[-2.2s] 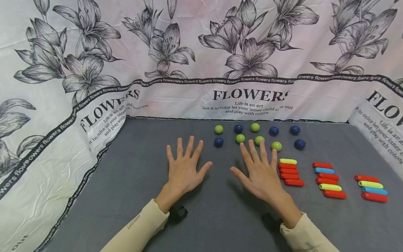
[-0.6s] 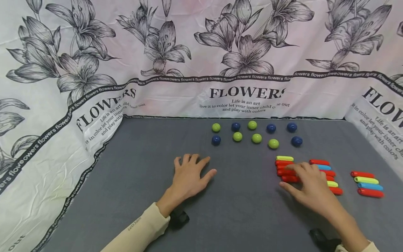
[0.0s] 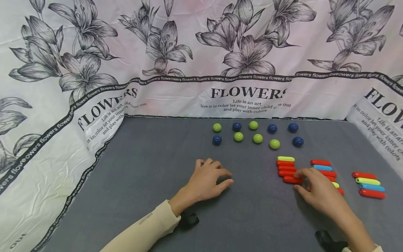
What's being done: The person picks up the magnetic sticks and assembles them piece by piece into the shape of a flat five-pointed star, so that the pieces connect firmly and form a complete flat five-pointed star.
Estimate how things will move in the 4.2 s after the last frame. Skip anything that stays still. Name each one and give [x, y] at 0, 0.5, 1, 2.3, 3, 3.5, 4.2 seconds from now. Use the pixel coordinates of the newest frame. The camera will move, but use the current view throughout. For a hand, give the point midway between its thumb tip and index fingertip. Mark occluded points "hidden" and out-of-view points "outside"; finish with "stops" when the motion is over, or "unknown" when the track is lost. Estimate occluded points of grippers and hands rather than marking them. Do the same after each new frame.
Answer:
red magnetic stick: [292, 180] [275, 185] [253, 187] [221, 178] [214, 172] [213, 171] [211, 165]
blue magnetic ball: [217, 140] [217, 140] [217, 140] [217, 140] [217, 140] [217, 140] [224, 158]
left hand: [235, 177] [250, 183] [251, 185] [224, 180] [218, 175] [216, 172] [215, 168]
right hand: [296, 183] [279, 186] [255, 189] [226, 178] [220, 171] [220, 144] [225, 156]

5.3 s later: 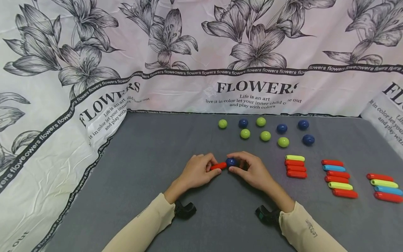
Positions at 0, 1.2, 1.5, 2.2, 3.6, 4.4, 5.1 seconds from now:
red magnetic stick: [297, 174] [297, 174] [297, 174] [297, 174] [297, 174] [296, 174] [284, 176]
right hand: [231, 162] [232, 162] [233, 162] [233, 163] [244, 163] [296, 176] [286, 178]

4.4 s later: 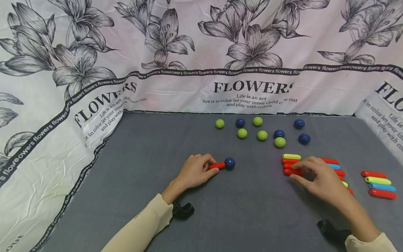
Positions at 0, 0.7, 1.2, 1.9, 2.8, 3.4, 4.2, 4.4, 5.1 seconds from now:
red magnetic stick: [217, 166] [216, 167] [216, 167] [216, 166] [218, 175] [219, 180] [223, 174] stops
blue magnetic ball: [229, 163] [229, 164] [228, 163] [227, 161] [225, 164] [219, 165] hidden hidden hidden
red magnetic stick: [292, 172] [281, 175] [256, 170] [240, 165] [238, 163] [229, 158] [214, 155] [213, 152] [212, 151]
right hand: [293, 174] [283, 177] [257, 172] [242, 166] [243, 161] stops

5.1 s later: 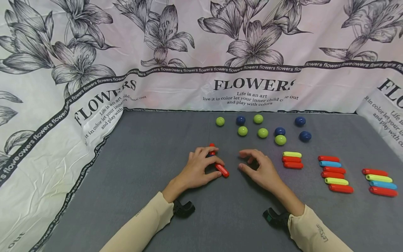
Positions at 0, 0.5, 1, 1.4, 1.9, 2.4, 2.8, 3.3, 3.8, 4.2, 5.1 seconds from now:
red magnetic stick: [222, 170] [222, 170] [221, 170] [221, 170] [221, 168] [221, 168] [220, 169] [215, 176] [205, 178] [205, 180] [205, 184]
blue magnetic ball: hidden hidden hidden hidden hidden hidden [211, 160] [209, 161] [205, 161] [204, 163] [205, 166]
red magnetic stick: [212, 149] [212, 149] [212, 149] [212, 149] [211, 148] [211, 148] [213, 149] [218, 152] [215, 154] [214, 156] [213, 160]
green magnetic ball: [242, 131] [242, 131] [240, 135] [236, 147] [234, 170] [232, 177] [229, 179] [218, 188] [204, 189] [204, 192] [205, 198]
left hand: [226, 169] [226, 169] [225, 169] [226, 169] [226, 168] [226, 168] [218, 160] [221, 157] [215, 154] [217, 155] [216, 161]
right hand: [242, 159] [243, 146] [241, 134] [237, 147] [235, 171] [233, 179] [232, 179] [225, 185] [228, 179] [230, 176] [281, 138]

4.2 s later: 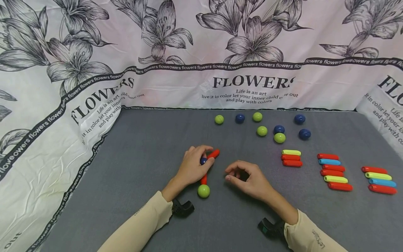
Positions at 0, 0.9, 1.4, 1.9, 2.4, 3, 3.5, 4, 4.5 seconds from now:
red magnetic stick: [204, 178] [204, 183] [203, 183] [203, 182] [204, 184] [205, 187] [213, 166] [216, 150] [222, 151]
blue magnetic ball: [203, 162] [204, 164] [203, 164] [203, 163] [205, 165] [208, 168] [219, 158] [228, 150] [230, 161]
red magnetic stick: [213, 155] [212, 159] [212, 158] [212, 158] [215, 160] [220, 165] [232, 157] [237, 158] [228, 172]
green magnetic ball: [203, 191] [204, 196] [203, 196] [203, 196] [203, 198] [202, 201] [206, 182] [203, 150] [215, 142]
green magnetic ball: [280, 138] [280, 138] [279, 139] [265, 144] [242, 154] [232, 160] [246, 156] [245, 169] [224, 186]
left hand: [216, 153] [215, 160] [216, 159] [216, 159] [219, 161] [225, 166] [225, 158] [208, 150] [221, 158]
right hand: [229, 175] [280, 136] [281, 138] [267, 144] [244, 154] [233, 160] [241, 155] [244, 159] [236, 160]

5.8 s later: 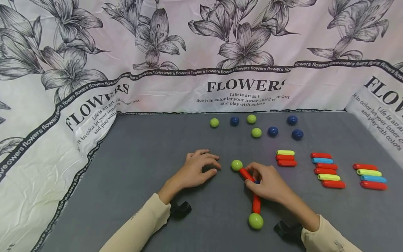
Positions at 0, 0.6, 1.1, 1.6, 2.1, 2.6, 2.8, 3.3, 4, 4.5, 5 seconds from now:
red magnetic stick: [247, 175] [249, 182] [256, 198] [257, 201] [257, 201] [257, 201] [257, 201] [257, 201] [255, 201] [250, 189] [244, 180]
blue magnetic ball: [256, 183] [265, 200] [270, 206] [271, 209] [271, 210] [271, 209] [270, 209] [270, 209] [269, 209] [261, 198] [254, 190]
red magnetic stick: [256, 204] [266, 216] [276, 225] [278, 228] [278, 228] [278, 228] [278, 228] [277, 228] [276, 228] [264, 216] [255, 206]
green magnetic ball: [237, 165] [241, 175] [239, 187] [240, 190] [239, 190] [240, 190] [240, 190] [239, 190] [239, 190] [236, 177] [232, 169]
green magnetic ball: [256, 221] [267, 236] [282, 247] [285, 249] [286, 249] [286, 249] [286, 249] [285, 248] [283, 247] [266, 236] [255, 224]
yellow magnetic stick: [285, 153] [285, 153] [285, 153] [285, 153] [285, 153] [287, 152] [286, 152] [275, 154] [245, 154] [220, 154] [216, 160]
left hand: [222, 169] [244, 151] [259, 145] [278, 148] [289, 157] [288, 151] [286, 153] [274, 155] [245, 155] [220, 156] [218, 162]
right hand: [247, 176] [249, 183] [250, 192] [251, 195] [252, 195] [252, 195] [252, 195] [251, 195] [251, 193] [247, 183] [241, 175]

